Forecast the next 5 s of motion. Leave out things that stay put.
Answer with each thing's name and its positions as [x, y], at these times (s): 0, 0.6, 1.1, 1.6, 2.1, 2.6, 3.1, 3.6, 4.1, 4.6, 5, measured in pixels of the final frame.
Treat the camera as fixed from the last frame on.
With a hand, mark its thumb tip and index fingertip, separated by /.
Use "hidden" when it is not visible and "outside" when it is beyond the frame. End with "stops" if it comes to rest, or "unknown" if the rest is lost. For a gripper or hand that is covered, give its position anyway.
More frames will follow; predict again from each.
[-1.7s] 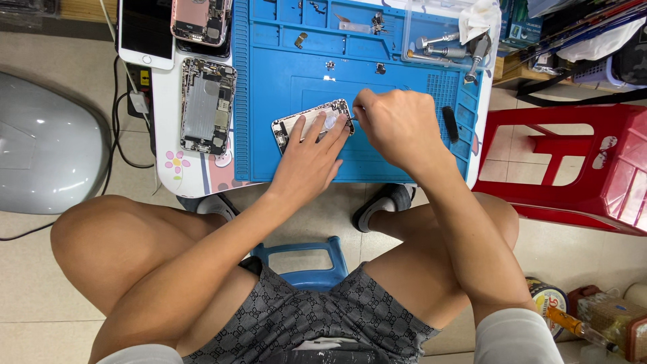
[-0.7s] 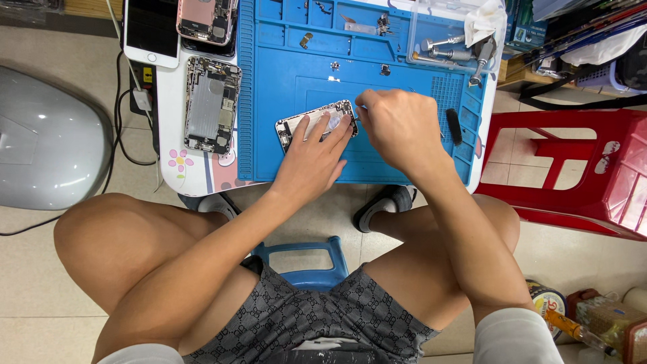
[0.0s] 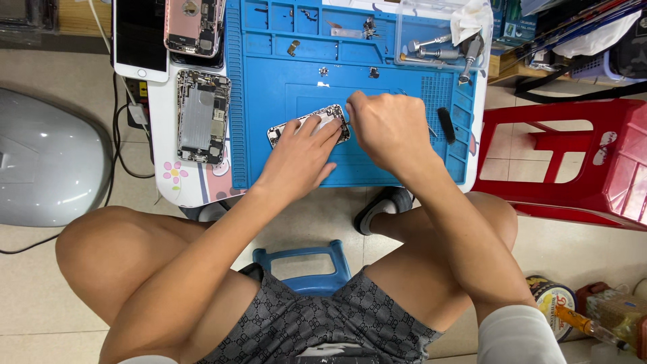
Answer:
small gray precision screwdriver: [361, 113] [369, 113] [395, 110] [392, 103] [397, 110] [395, 112] [379, 112] [373, 116] [371, 117] [368, 113] [362, 113]
left hand: [334, 164]/[338, 132] [332, 163]/[338, 132] [334, 164]/[341, 130] [333, 164]/[339, 131] [335, 166]/[342, 131] [339, 162]/[339, 128] [340, 162]/[341, 127] [335, 154]/[340, 127] [328, 147]/[341, 127] stops
right hand: [361, 103]/[363, 113] [364, 105]/[362, 98] [386, 103]/[391, 105] [382, 106]/[383, 104] [385, 109]/[379, 110] [378, 114]/[382, 112] [363, 114]/[368, 115] [357, 119]/[363, 118] [356, 119]/[362, 119] [352, 116]/[356, 113] [352, 105]/[352, 103]

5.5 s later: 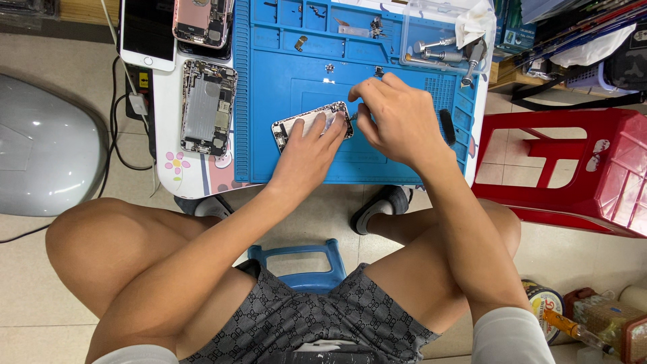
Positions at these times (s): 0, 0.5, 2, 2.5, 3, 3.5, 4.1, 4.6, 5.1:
left hand: [329, 146]/[343, 124] [345, 141]/[343, 124] [368, 105]/[356, 110] [376, 115]/[364, 114] [372, 107]/[367, 110] [366, 114]/[370, 108] [369, 113]/[360, 121] [368, 116]/[356, 129] [355, 118]/[346, 121]
right hand: [362, 101]/[356, 100] [361, 99]/[363, 104] [371, 88]/[360, 92] [364, 102]/[360, 85] [365, 98]/[375, 101] [365, 98]/[375, 101] [365, 100]/[373, 102] [369, 98]/[378, 103] [372, 96]/[382, 101]

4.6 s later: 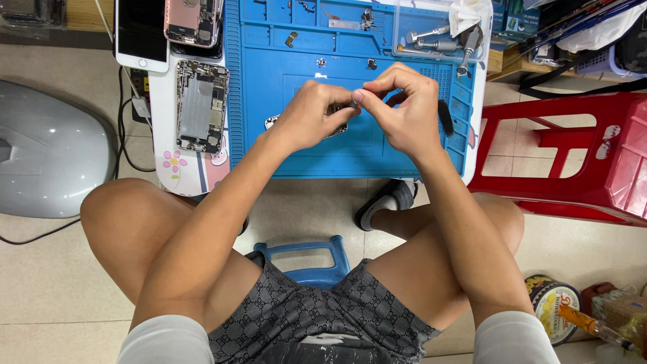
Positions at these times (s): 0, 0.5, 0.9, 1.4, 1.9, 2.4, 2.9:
left hand: [358, 108]/[346, 122] [345, 111]/[336, 114] [341, 114]/[334, 115] [340, 115]/[335, 115] [359, 106]/[350, 107] [356, 98]/[344, 112] [329, 129]/[330, 111]
right hand: [356, 90]/[365, 94] [358, 88]/[369, 93] [350, 91]/[361, 95] [347, 93]/[356, 96] [344, 95]/[354, 97] [343, 94]/[352, 96] [349, 92]/[359, 88]

